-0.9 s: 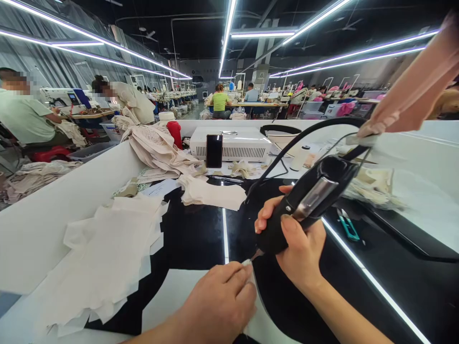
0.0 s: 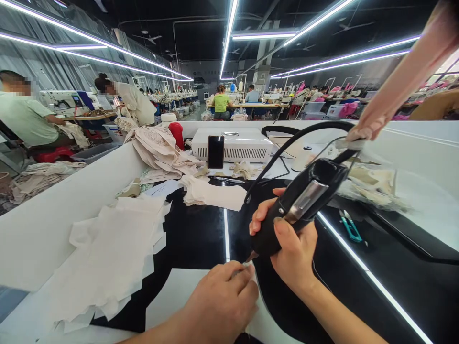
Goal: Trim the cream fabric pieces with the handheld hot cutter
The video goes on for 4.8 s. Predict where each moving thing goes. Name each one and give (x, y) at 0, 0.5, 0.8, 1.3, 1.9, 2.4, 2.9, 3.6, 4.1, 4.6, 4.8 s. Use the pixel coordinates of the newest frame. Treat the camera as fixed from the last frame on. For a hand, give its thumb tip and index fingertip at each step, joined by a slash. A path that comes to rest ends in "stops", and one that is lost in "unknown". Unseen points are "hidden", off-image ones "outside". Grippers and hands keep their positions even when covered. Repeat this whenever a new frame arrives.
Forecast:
black handheld hot cutter: (300, 204) (349, 202) (391, 235) (398, 251) (395, 251) (397, 251) (390, 249) (409, 259) (411, 266) (393, 246) (396, 246)
cream fabric piece: (205, 304) (204, 278) (200, 282) (198, 280) (198, 282) (198, 281) (198, 280) (202, 278) (208, 282) (209, 286) (212, 289)
left hand: (256, 296)/(254, 286) (243, 270)/(240, 264) (274, 328)/(271, 309) outside/(278, 310) outside/(276, 304) outside/(275, 305) outside/(275, 304) (268, 324)/(270, 307) (268, 321)/(264, 306) (273, 329)/(266, 309) (277, 334)/(271, 311)
right hand: (270, 213)/(273, 201) (290, 222)/(306, 198) (328, 243)/(338, 214) (337, 264)/(342, 228) (337, 263)/(341, 226) (334, 262)/(341, 229) (332, 254)/(333, 232) (341, 267)/(345, 234) (348, 268)/(353, 240) (327, 248)/(336, 223) (322, 247)/(331, 224)

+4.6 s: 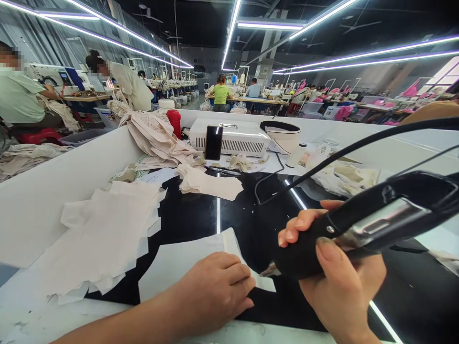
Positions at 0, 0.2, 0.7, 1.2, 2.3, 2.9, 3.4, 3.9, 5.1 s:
black handheld hot cutter: (369, 226) (372, 226) (379, 228) (382, 234) (375, 220) (342, 215) (322, 209) (313, 205) (316, 210)
cream fabric piece: (201, 267) (204, 269) (202, 266) (201, 266) (219, 256) (226, 285) (223, 279) (221, 280) (219, 284)
left hand: (257, 302)/(252, 286) (261, 306)/(256, 288) (258, 300)/(253, 286) (257, 300)/(256, 285) (233, 255)/(236, 257) (229, 261)/(233, 267) (238, 277)/(246, 258) (236, 280)/(249, 255) (237, 282)/(254, 255)
right hand: (313, 228)/(323, 208) (309, 227)/(319, 209) (322, 230)/(333, 211) (326, 239)/(331, 214) (318, 219)/(335, 204) (301, 214)/(318, 211) (292, 212)/(302, 214) (281, 212)/(296, 215) (284, 213)/(296, 211)

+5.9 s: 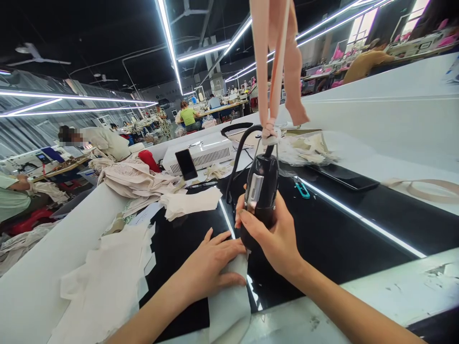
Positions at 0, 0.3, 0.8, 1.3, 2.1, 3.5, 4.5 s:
black handheld hot cutter: (260, 199) (259, 205) (259, 212) (268, 208) (288, 210) (235, 193) (254, 197)
cream fabric piece: (229, 298) (229, 300) (229, 302) (218, 297) stops
left hand: (242, 287)/(250, 255) (244, 288)/(254, 249) (244, 291)/(251, 251) (221, 290)/(237, 292) (221, 265)/(230, 261) (224, 271)/(232, 264) (224, 271)/(231, 268)
right hand: (238, 208)/(249, 202) (235, 217)/(247, 210) (233, 225)/(244, 219) (237, 219)/(249, 214) (257, 227)/(262, 204) (213, 206)/(222, 190) (227, 209)/(236, 195)

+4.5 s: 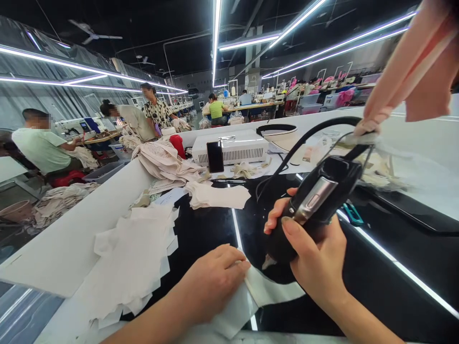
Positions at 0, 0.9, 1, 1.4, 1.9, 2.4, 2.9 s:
black handheld hot cutter: (313, 207) (290, 215) (290, 215) (330, 221) (327, 225) (311, 223) (314, 219)
cream fabric piece: (235, 296) (234, 292) (234, 292) (233, 291) (224, 286) (226, 291) (228, 292)
left hand: (244, 273)/(252, 272) (251, 283)/(258, 285) (248, 283)/(257, 284) (243, 280)/(257, 283) (263, 289)/(271, 290) (260, 294)/(273, 293) (260, 296)/(274, 288)
right hand: (274, 213)/(286, 200) (263, 219)/(275, 211) (264, 218)/(277, 211) (295, 228)/(306, 218) (290, 230)/(303, 223) (286, 228)/(302, 221) (284, 224)/(299, 219)

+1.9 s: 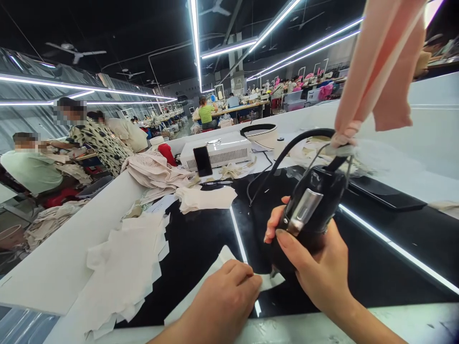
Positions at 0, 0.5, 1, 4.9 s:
black handheld hot cutter: (308, 216) (293, 215) (295, 211) (303, 166)
cream fabric piece: (219, 289) (220, 293) (222, 294) (214, 198)
left hand: (256, 286)/(265, 286) (253, 291)/(266, 289) (253, 293)/(266, 284) (199, 186)/(196, 183)
right hand: (269, 224)/(280, 216) (264, 223)/(278, 214) (262, 219)/(275, 212) (230, 182)/(232, 184)

